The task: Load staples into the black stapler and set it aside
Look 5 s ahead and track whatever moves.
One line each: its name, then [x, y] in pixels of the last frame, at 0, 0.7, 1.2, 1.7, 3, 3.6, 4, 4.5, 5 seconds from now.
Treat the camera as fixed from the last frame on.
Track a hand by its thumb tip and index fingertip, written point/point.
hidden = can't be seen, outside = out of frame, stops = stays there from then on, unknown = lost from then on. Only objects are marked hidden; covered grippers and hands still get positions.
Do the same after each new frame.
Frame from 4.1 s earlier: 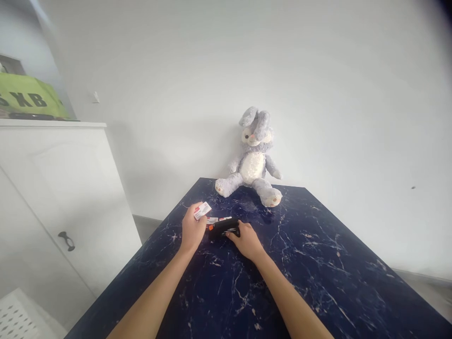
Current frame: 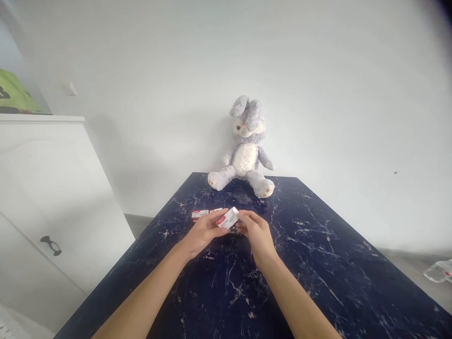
black stapler with orange button: [238, 230] [238, 230] [225, 225] [221, 225] [222, 224] [225, 224] [226, 228] [246, 241] [251, 244]
red and white staple box: [227, 218] [204, 201] [198, 221] hidden [239, 318] stops
red and white staple box: [200, 215] [200, 215] [200, 215] [200, 215] [200, 215] [200, 215] [200, 215] [200, 215] [201, 240]
small white box with black picture: [215, 211] [215, 211] [215, 211] [215, 211] [215, 211] [215, 211] [215, 211] [215, 211] [222, 217]
left hand: [230, 231]/[232, 210] [207, 205]/[205, 195] [209, 222]/[212, 217] [214, 230]/[218, 212] [202, 215]/[205, 213] [209, 218]/[211, 219] [210, 219]/[213, 222] [232, 251]/[227, 228] [220, 224]/[223, 214]
right hand: [241, 213]/[236, 214] [248, 212]/[243, 210] [251, 226]/[252, 218] [229, 243]/[239, 211] [234, 234]/[237, 215] [235, 234]/[239, 213] [233, 234]/[234, 224] [251, 247]/[253, 243] [262, 250]/[262, 245]

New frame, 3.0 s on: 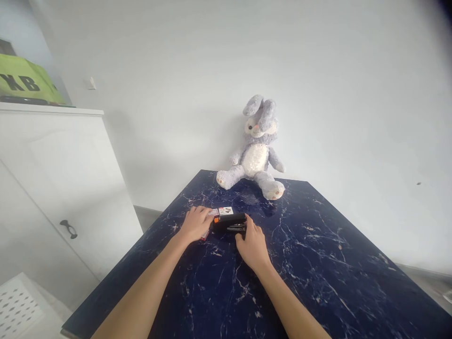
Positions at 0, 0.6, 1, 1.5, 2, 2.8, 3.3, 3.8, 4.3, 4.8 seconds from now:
black stapler with orange button: [230, 222] [233, 223] [233, 226] [255, 241] [261, 245] [249, 240] [249, 242] [249, 244] stops
red and white staple box: [215, 213] [215, 213] [215, 213] [215, 213] [213, 235] [211, 270] [211, 288] stops
small white box with black picture: [225, 211] [225, 211] [225, 211] [225, 211] [231, 216] [235, 224] [235, 224] [235, 232] stops
left hand: [210, 212]/[213, 210] [217, 215]/[219, 216] [218, 216]/[221, 219] [241, 249]/[236, 226] [228, 222]/[231, 212] [223, 263]/[225, 246] [231, 225]/[231, 219] [233, 234]/[239, 228] [228, 238]/[231, 225] [228, 231]/[230, 230]
right hand: [242, 233]/[246, 215] [243, 233]/[248, 212] [240, 233]/[242, 223] [259, 247]/[261, 243] [270, 251]/[271, 246] [262, 249]/[266, 248] [261, 250]/[263, 248] [261, 253]/[263, 250] [266, 255]/[264, 251] [276, 256]/[280, 260]

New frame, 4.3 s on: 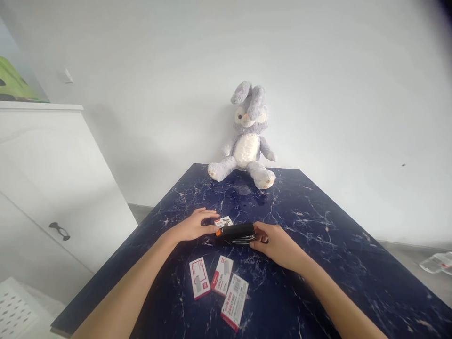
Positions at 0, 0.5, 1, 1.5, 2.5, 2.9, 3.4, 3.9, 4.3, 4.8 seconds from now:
red and white staple box: [234, 301] [234, 301] [233, 300] [237, 291] [240, 227] [239, 228] [227, 224] [221, 235] [224, 225] [224, 221]
left hand: [217, 229]/[221, 216] [217, 222]/[220, 221] [217, 220]/[221, 220] [217, 220]/[221, 221] [236, 235]/[239, 220] [230, 230]/[234, 224] [216, 215]/[220, 215] [216, 216]/[221, 218] [215, 207]/[229, 212] [216, 207]/[226, 211]
right hand: [254, 242]/[252, 238] [262, 242]/[266, 246] [256, 313]/[239, 301] [255, 308]/[241, 293] [247, 231]/[245, 220] [247, 229]/[245, 217] [250, 226]/[247, 224] [231, 251]/[234, 245] [241, 236]/[235, 233] [243, 238]/[243, 244]

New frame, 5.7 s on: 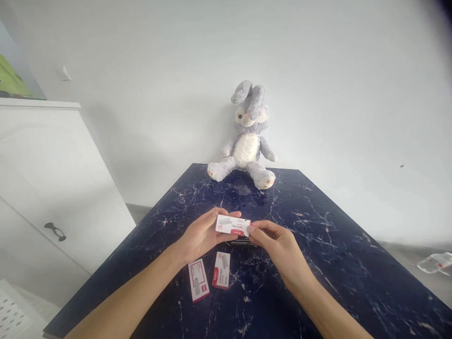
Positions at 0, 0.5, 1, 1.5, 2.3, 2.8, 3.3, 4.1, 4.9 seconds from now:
black stapler with orange button: [240, 241] [240, 241] [239, 233] [240, 233] [236, 234] [234, 233] [238, 233] [247, 241] [241, 231]
red and white staple box: [232, 226] [251, 251] [285, 304] [285, 304] [285, 304] [285, 304] [285, 304] [264, 250] [231, 286]
strip of silver staples: hidden [274, 214] [265, 228] [257, 236] hidden hidden hidden hidden hidden
left hand: [221, 211]/[230, 217] [233, 231]/[238, 233] [229, 231]/[236, 227] [228, 230]/[233, 228] [227, 243]/[231, 221] [229, 244]/[233, 221] [238, 240]/[236, 227] [231, 254]/[241, 235] [209, 216]/[212, 216]
right hand: [250, 226]/[247, 228] [272, 215]/[271, 209] [268, 229]/[265, 227] [262, 237]/[259, 236] [277, 234]/[275, 231] [255, 257]/[257, 215] [264, 266]/[275, 271] [269, 263]/[266, 252] [223, 298]/[226, 276]

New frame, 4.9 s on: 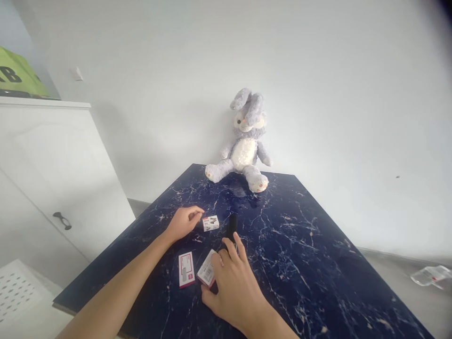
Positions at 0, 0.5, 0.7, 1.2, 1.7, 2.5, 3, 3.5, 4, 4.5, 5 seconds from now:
black stapler with orange button: [232, 228] [232, 228] [232, 228] [232, 228] [232, 228] [231, 234] [230, 235] [229, 233] [238, 232] [318, 218] [322, 221]
red and white staple box: [208, 269] [198, 248] [192, 251] [188, 246] [188, 246] [216, 256] [218, 258] [218, 258] [229, 258] [308, 231] [308, 229]
red and white staple box: [204, 259] [204, 260] [203, 260] [208, 261] [212, 262] [218, 262] [218, 262] [218, 262] [229, 261] [307, 236] [307, 234]
red and white staple box: [186, 269] [186, 269] [186, 269] [185, 269] [217, 244] [220, 245] [220, 245] [220, 245] [229, 244] [310, 224] [311, 222]
small white box with black picture: [210, 223] [210, 223] [210, 223] [210, 223] [210, 223] [210, 223] [215, 218] [221, 227] [230, 226] [304, 213] [303, 212]
left hand: [202, 214]/[205, 214] [200, 213]/[204, 214] [199, 213]/[204, 214] [199, 214]/[204, 215] [207, 266]/[210, 245] [221, 267]/[219, 245] [212, 222]/[216, 218] [216, 238]/[224, 221] [228, 267]/[229, 214] [316, 245]/[300, 202] [259, 219]/[260, 208]
right hand: [205, 284]/[211, 267] [208, 263]/[211, 247] [206, 266]/[203, 248] [180, 289]/[182, 270] [229, 231]/[230, 225] [233, 242]/[238, 245] [233, 241]/[240, 248] [232, 241]/[240, 248] [240, 237]/[244, 233] [319, 222]/[318, 219] [293, 211]/[291, 207]

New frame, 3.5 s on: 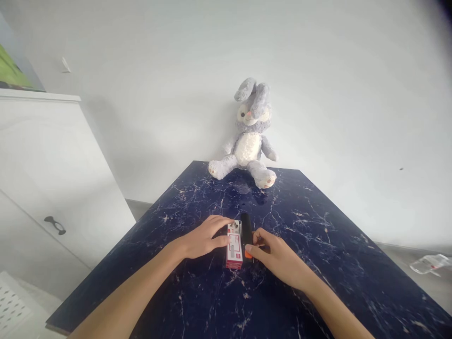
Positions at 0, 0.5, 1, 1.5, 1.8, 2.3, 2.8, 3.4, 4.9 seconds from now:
black stapler with orange button: [247, 234] [257, 233] [338, 213] [359, 218] [359, 218] [359, 218] [359, 218] [359, 218] [224, 200]
red and white staple box: [234, 263] [245, 261] [325, 227] [328, 226] [330, 225] [330, 225] [330, 225] [330, 225] [225, 224]
red and white staple box: [234, 267] [246, 265] [324, 232] [327, 231] [329, 230] [329, 230] [329, 230] [329, 230] [225, 228]
red and white staple box: [234, 248] [245, 245] [327, 219] [331, 218] [335, 218] [335, 218] [335, 218] [335, 218] [225, 216]
small white box with black picture: [234, 227] [243, 226] [318, 208] [320, 207] [321, 207] [321, 207] [321, 207] [321, 207] [213, 206]
left hand: [230, 241]/[237, 220] [246, 272]/[241, 213] [336, 242]/[314, 196] [276, 216]/[274, 205] [253, 246]/[257, 232] [254, 246]/[257, 231] [254, 245]/[257, 231] [254, 246]/[257, 231] [209, 206]/[214, 202]
right hand: [249, 243]/[257, 250] [257, 237]/[259, 233] [336, 217]/[333, 214] [313, 206]/[308, 203] [261, 243]/[260, 245] [265, 245]/[262, 244] [265, 243]/[261, 242] [278, 230]/[271, 228] [235, 209]/[233, 201]

